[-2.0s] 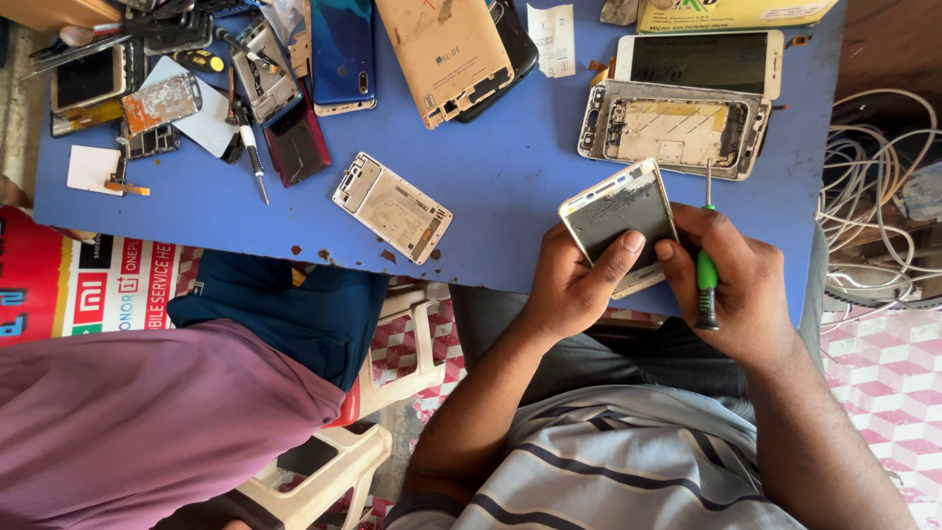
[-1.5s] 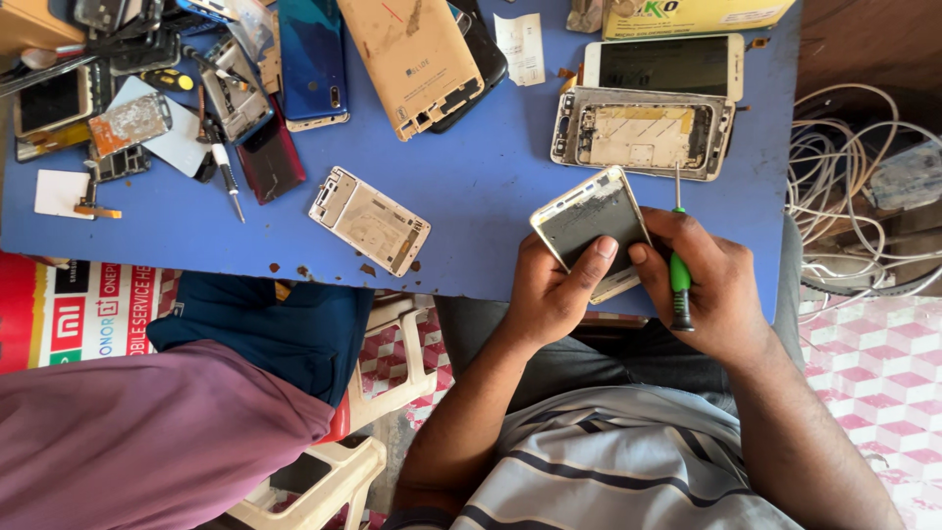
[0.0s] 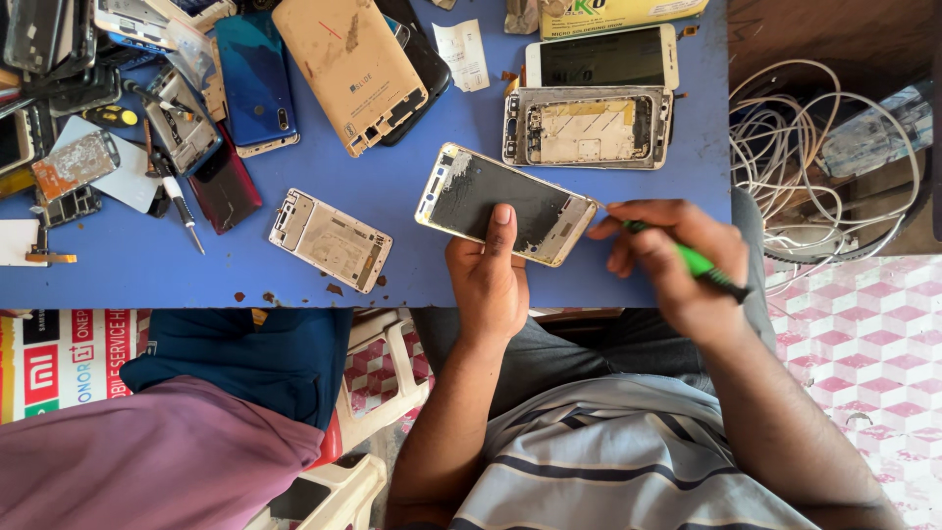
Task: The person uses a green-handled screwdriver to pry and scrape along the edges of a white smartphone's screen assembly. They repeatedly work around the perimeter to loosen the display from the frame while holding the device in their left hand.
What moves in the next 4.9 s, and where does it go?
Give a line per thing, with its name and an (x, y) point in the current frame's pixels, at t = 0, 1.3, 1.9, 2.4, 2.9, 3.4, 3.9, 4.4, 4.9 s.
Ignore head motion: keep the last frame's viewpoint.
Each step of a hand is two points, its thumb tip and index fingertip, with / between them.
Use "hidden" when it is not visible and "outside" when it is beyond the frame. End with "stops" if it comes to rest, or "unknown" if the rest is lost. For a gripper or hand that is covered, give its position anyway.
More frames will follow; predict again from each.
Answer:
white smartphone frame with black panel: (506, 205) (520, 206) (534, 225) (528, 217) (538, 227) (540, 225) (550, 230) (563, 233) (566, 244)
green-handled screwdriver: (677, 252) (650, 262) (673, 271) (669, 276) (662, 279) (662, 276) (651, 280) (657, 284) (656, 290)
left hand: (501, 214)/(514, 199) (533, 213)/(543, 182) (540, 237)/(552, 210) (535, 226)/(545, 197) (550, 238)/(559, 226) (551, 238)/(560, 226) (567, 244)/(578, 230) (581, 254)/(588, 235) (583, 263)/(595, 241)
right hand: (650, 233)/(628, 213) (616, 241)/(620, 218) (623, 244)/(627, 221) (625, 246)/(626, 228) (611, 249)/(614, 230) stops

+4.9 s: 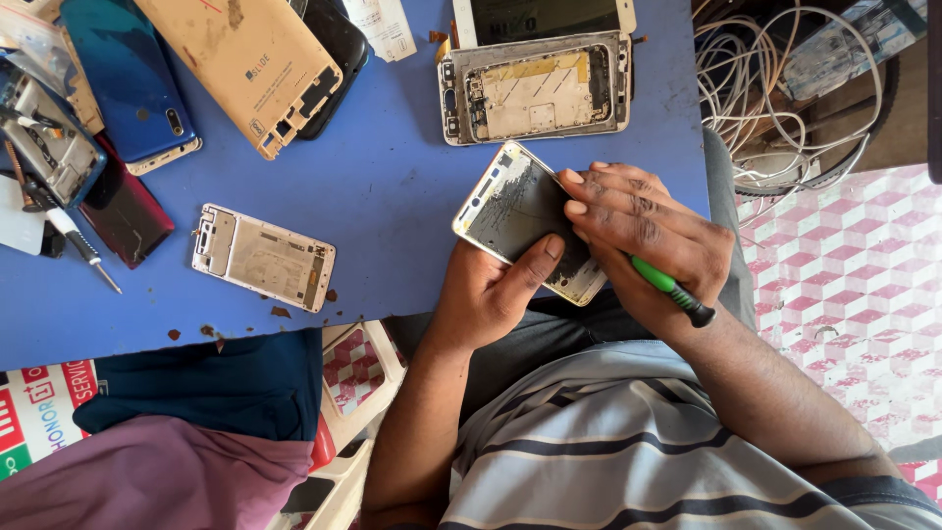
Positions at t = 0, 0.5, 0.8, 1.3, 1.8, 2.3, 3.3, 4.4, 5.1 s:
white smartphone frame with black panel: (533, 222) (547, 228) (562, 235) (555, 230) (554, 232) (554, 232) (560, 246) (552, 256) (562, 261)
green-handled screwdriver: (637, 265) (649, 263) (668, 244) (680, 252) (658, 250) (642, 262) (652, 277) (666, 274) (681, 257)
left hand: (554, 242)/(563, 215) (568, 251)/(575, 207) (581, 256)/(586, 205) (567, 242)/(578, 201) (565, 250)/(575, 229) (574, 251)/(579, 216) (575, 271)/(567, 202) (560, 270)/(554, 187) (570, 279)/(570, 210)
right hand: (576, 226)/(578, 209) (589, 220)/(590, 205) (604, 211)/(602, 193) (624, 250)/(612, 209) (590, 260)/(590, 202) (563, 251)/(581, 199) (569, 261)/(583, 223) (590, 268)/(598, 226) (617, 267)/(606, 219)

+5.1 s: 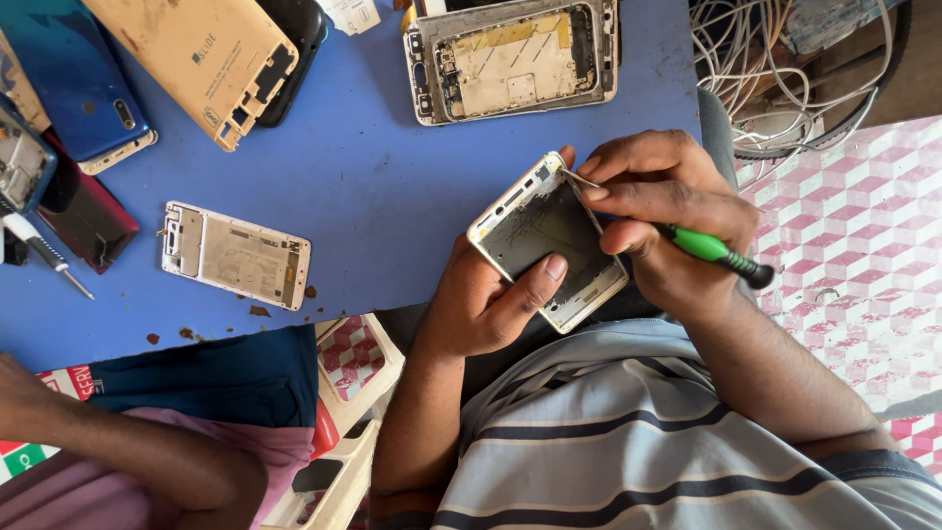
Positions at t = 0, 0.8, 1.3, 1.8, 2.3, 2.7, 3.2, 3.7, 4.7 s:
green-handled screwdriver: (674, 234) (669, 257) (642, 271) (672, 268) (669, 254) (666, 272) (677, 273) (682, 263) (656, 281)
left hand: (557, 261)/(556, 186) (547, 258)/(539, 161) (566, 260)/(561, 184) (570, 265)/(575, 193) (562, 258)/(559, 177) (565, 254)/(562, 178) (569, 263)/(565, 185) (566, 269)/(559, 173) (565, 259)/(557, 167)
right hand: (605, 248)/(593, 195) (585, 265)/(590, 213) (561, 231)/(584, 197) (585, 247)/(607, 212) (577, 246)/(592, 210) (575, 236)/(599, 207) (584, 241)/(610, 219) (591, 258)/(608, 221) (564, 256)/(582, 222)

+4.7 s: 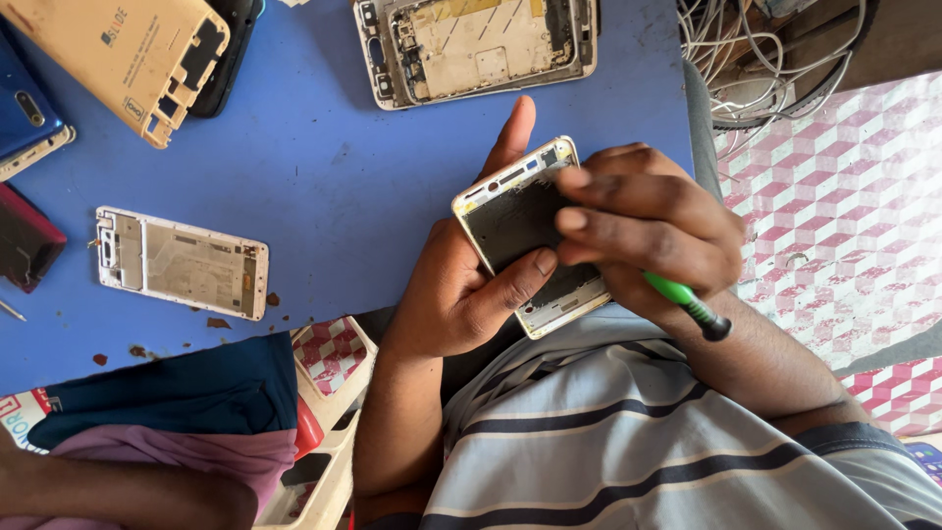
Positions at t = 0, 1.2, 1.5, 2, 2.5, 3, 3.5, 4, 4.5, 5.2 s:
white smartphone frame with black panel: (536, 236) (518, 229) (528, 221) (529, 225) (530, 224) (532, 227) (511, 237) (434, 208) (394, 208) (386, 219)
green-handled screwdriver: (648, 275) (659, 261) (662, 251) (652, 249) (648, 259) (658, 252) (668, 251) (688, 246) (844, 234) (772, 212)
left hand: (549, 253)/(536, 151) (534, 242)/(521, 154) (542, 236)/(528, 139) (548, 236)/(535, 153) (548, 236)/(532, 150) (547, 244)/(535, 154) (525, 253)/(509, 152) (449, 222)/(419, 124) (404, 224)/(369, 143) (392, 228)/(348, 137)
right hand: (547, 249)/(567, 213) (562, 241)/(589, 199) (564, 229)/(592, 185) (554, 225)/(583, 186) (549, 230)/(579, 189) (553, 232)/(576, 187) (564, 241)/(583, 193) (657, 270)/(604, 209) (845, 257)/(781, 167) (754, 214)/(711, 149)

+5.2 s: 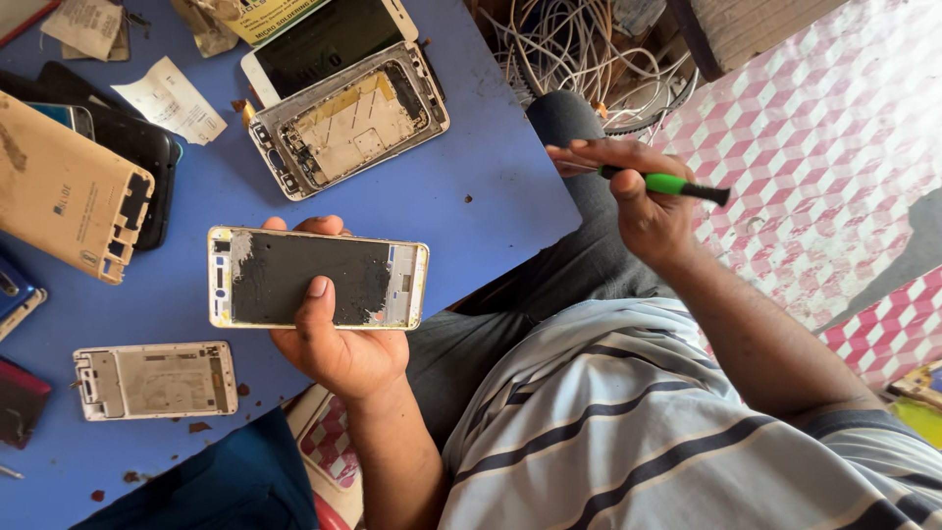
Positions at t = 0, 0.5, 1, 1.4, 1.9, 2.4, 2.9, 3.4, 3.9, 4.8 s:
white smartphone frame with black panel: (318, 278) (323, 275) (320, 281) (321, 279) (330, 273) (332, 274) (331, 273) (331, 275) (351, 269) (317, 251)
green-handled screwdriver: (642, 180) (704, 179) (641, 145) (661, 232) (633, 258) (617, 289) (600, 273) (579, 315) (509, 231) (439, 219)
left hand: (322, 283)/(269, 221) (322, 281)/(280, 222) (317, 286)/(273, 226) (320, 285)/(275, 226) (331, 279)/(290, 222) (336, 281)/(297, 228) (337, 281)/(299, 227) (334, 287)/(298, 230) (302, 210)/(280, 170) (248, 221)/(305, 199)
right hand: (623, 185)/(581, 147) (695, 184)/(624, 156) (620, 115)/(598, 157) (618, 197)/(603, 187) (575, 251)/(597, 225) (576, 287)/(581, 276) (580, 277)/(568, 267) (564, 325)/(550, 316) (562, 350)/(508, 262) (493, 306)/(429, 190)

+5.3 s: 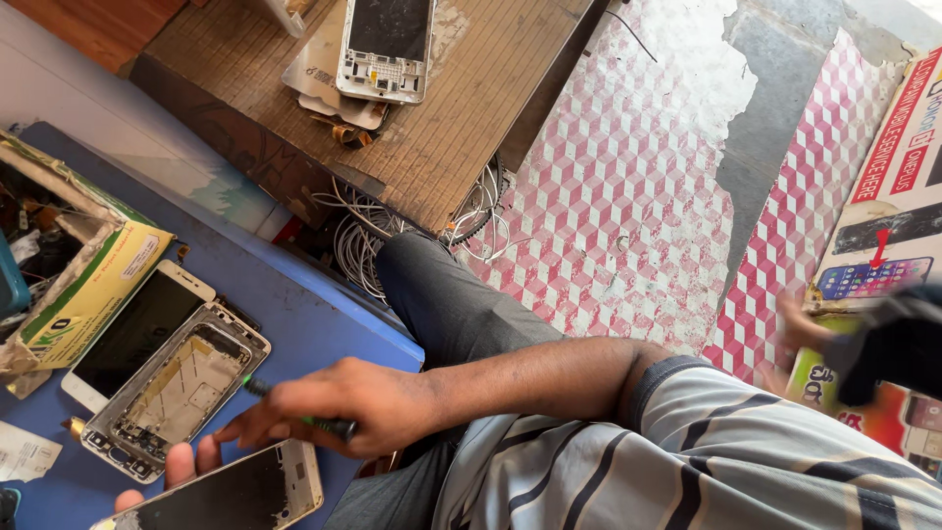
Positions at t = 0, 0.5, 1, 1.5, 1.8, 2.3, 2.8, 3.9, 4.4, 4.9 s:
white smartphone frame with black panel: (218, 496) (254, 481) (274, 483) (271, 461) (277, 457) (240, 467) (239, 480) (215, 462) (213, 462) (215, 454)
green-handled screwdriver: (280, 397) (278, 411) (282, 415) (315, 344) (315, 341) (320, 342) (302, 376) (333, 459) (343, 480) (335, 480)
left hand: (127, 481)/(180, 446) (140, 479)/(189, 443) (144, 473)/(204, 429) (168, 473)/(245, 442) (202, 464)/(276, 435) outside/(173, 490) outside/(166, 494) outside/(194, 481) outside/(191, 484) outside/(192, 481)
right hand: (288, 443)/(262, 439) (310, 466)/(268, 459) (290, 469)/(268, 466) (286, 416)/(277, 382) (287, 410)/(277, 378) (293, 392)/(270, 370) (299, 423)/(259, 403) (335, 478)/(309, 459) (346, 495)/(311, 490) (336, 494)/(294, 496)

